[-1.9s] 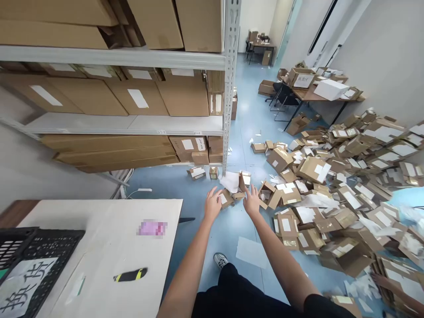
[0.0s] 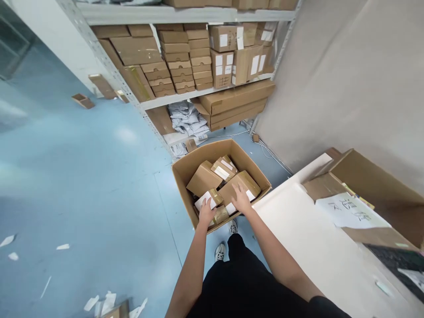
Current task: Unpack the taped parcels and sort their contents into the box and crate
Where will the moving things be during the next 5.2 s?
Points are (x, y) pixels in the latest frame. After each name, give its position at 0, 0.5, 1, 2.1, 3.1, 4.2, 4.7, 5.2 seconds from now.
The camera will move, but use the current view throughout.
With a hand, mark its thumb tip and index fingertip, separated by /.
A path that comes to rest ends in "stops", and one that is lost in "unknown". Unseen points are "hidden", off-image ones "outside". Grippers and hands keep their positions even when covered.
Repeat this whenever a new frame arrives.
small taped cardboard parcel with white label: (208, 201) (210, 200) (209, 205) (274, 197) (332, 256) (325, 255) (327, 253) (330, 259)
black and yellow utility knife: outside outside outside outside outside hidden (341, 259) (338, 285)
left hand: (214, 210)/(211, 199) (216, 197)/(211, 189) (207, 207)/(203, 199) unknown
right hand: (233, 198)/(232, 184) (224, 194)/(221, 185) (214, 201)/(213, 190) (278, 219)/(285, 205) (379, 314)/(387, 299) unknown

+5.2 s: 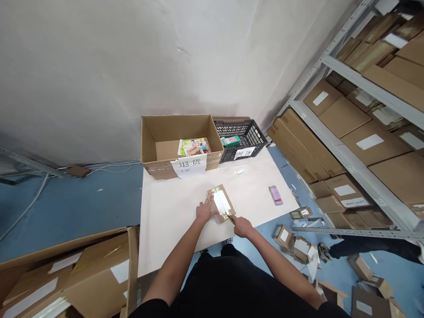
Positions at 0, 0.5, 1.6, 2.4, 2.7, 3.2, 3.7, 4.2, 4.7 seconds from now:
small taped cardboard parcel with white label: (221, 203) (222, 201) (221, 200) (230, 198) (226, 198) (225, 197) (227, 197) (231, 196) (238, 197)
black and yellow utility knife: (231, 219) (240, 196) (246, 205) (243, 186) (242, 193) (247, 199) (250, 198) (250, 202) (246, 193)
left hand: (218, 212)/(214, 195) (226, 213)/(217, 203) (226, 206)/(226, 196) (219, 207)/(222, 200) (223, 211)/(226, 196) (228, 205)/(229, 194) (232, 203)/(230, 194) (230, 196)/(225, 189) (237, 206)/(231, 201)
right hand: (237, 228)/(231, 219) (234, 200)/(243, 191) (243, 202)/(246, 207) (237, 189)/(242, 190) (236, 198)/(242, 197) (245, 194)/(246, 197) (245, 194)/(246, 198) (244, 197)/(246, 200) (245, 186)/(243, 190)

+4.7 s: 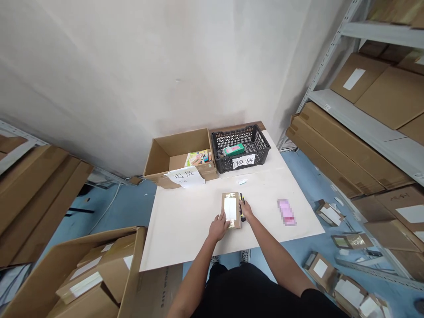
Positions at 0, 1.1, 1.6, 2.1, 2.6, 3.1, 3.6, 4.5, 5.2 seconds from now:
small taped cardboard parcel with white label: (231, 210) (190, 219) (190, 218) (194, 216) (198, 218) (199, 217) (198, 213) stops
black and yellow utility knife: (242, 207) (193, 208) (203, 217) (215, 226) (220, 223) (222, 232) (219, 208) (211, 200) (217, 213)
left hand: (227, 221)/(225, 214) (184, 227)/(184, 211) (187, 227)/(186, 212) (192, 225)/(190, 213) (197, 226)/(201, 215) (197, 226)/(201, 214) (187, 225)/(192, 216) (196, 225)/(199, 213) (198, 222)/(201, 210)
right hand: (239, 198)/(239, 203) (190, 207)/(193, 209) unknown

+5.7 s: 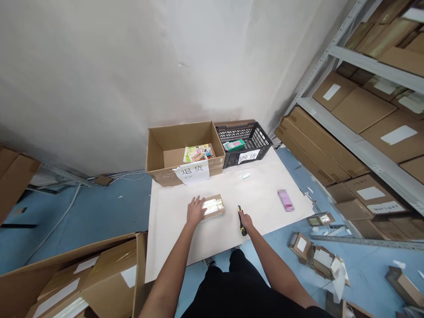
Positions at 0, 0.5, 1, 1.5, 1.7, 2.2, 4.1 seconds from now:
small taped cardboard parcel with white label: (211, 208) (215, 207) (226, 211) (227, 209) (229, 209) (228, 209) (213, 214)
black and yellow utility knife: (242, 221) (255, 197) stops
clear bubble wrap bag: hidden hidden (237, 209) (237, 209) (237, 209) (238, 208) (210, 215)
left hand: (205, 209)/(204, 200) (211, 208)/(203, 202) (218, 209)/(218, 219) (219, 214)/(215, 213) (218, 214)/(211, 207) (233, 223)/(232, 225) (213, 234)/(213, 232)
right hand: (240, 210)/(239, 219) (249, 201)/(251, 197) unknown

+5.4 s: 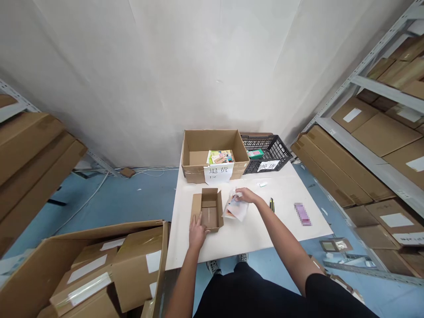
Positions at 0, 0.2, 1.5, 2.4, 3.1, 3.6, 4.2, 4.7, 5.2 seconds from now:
small taped cardboard parcel with white label: (209, 210) (204, 212) (196, 214) (196, 214) (196, 214) (196, 214) (196, 214) (196, 214) (207, 223)
clear bubble wrap bag: (237, 206) (233, 208) (242, 218) (242, 218) (242, 218) (242, 218) (245, 213) (252, 203) (206, 207)
small orange product pack: (234, 206) (233, 210) (237, 212) (240, 182) (231, 166) (226, 158) stops
left hand: (208, 230)/(207, 231) (203, 233)/(206, 229) (238, 209)/(239, 208) (267, 186)/(259, 178) (245, 166)/(237, 161) (229, 156)/(225, 152) (238, 225)/(234, 214) (249, 215)/(252, 210) (211, 242)/(208, 235)
right hand: (236, 201)/(233, 198) (239, 205)/(241, 194) (249, 218)/(245, 208) (273, 185)/(267, 178) (253, 165)/(250, 157) (252, 159)/(252, 155) (259, 229)/(256, 219) (256, 204)/(255, 201) (211, 211)/(214, 208)

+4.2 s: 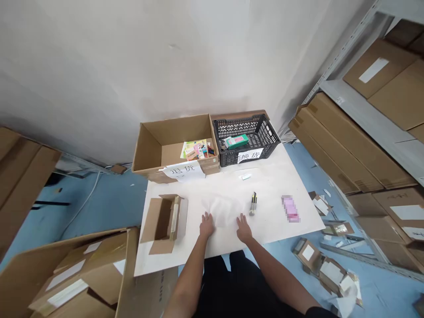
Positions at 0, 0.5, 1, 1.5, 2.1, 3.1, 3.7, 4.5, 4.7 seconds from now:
small taped cardboard parcel with white label: (164, 222) (164, 222) (179, 227) (195, 225) (296, 223) hidden hidden hidden hidden
clear bubble wrap bag: (224, 212) (221, 209) (157, 224) (188, 243) (294, 239) hidden hidden hidden hidden
left hand: (213, 227)/(211, 214) (214, 224)/(220, 217) (177, 252)/(175, 244) (192, 255)/(195, 256) (283, 256)/(286, 254) (348, 268)/(363, 269) (207, 269)/(204, 251) outside outside
right hand: (237, 230)/(236, 217) (223, 212)/(224, 207) (159, 231)/(166, 224) (188, 238)/(188, 228) (296, 265)/(292, 258) (383, 294)/(390, 283) (229, 260)/(223, 245) outside outside

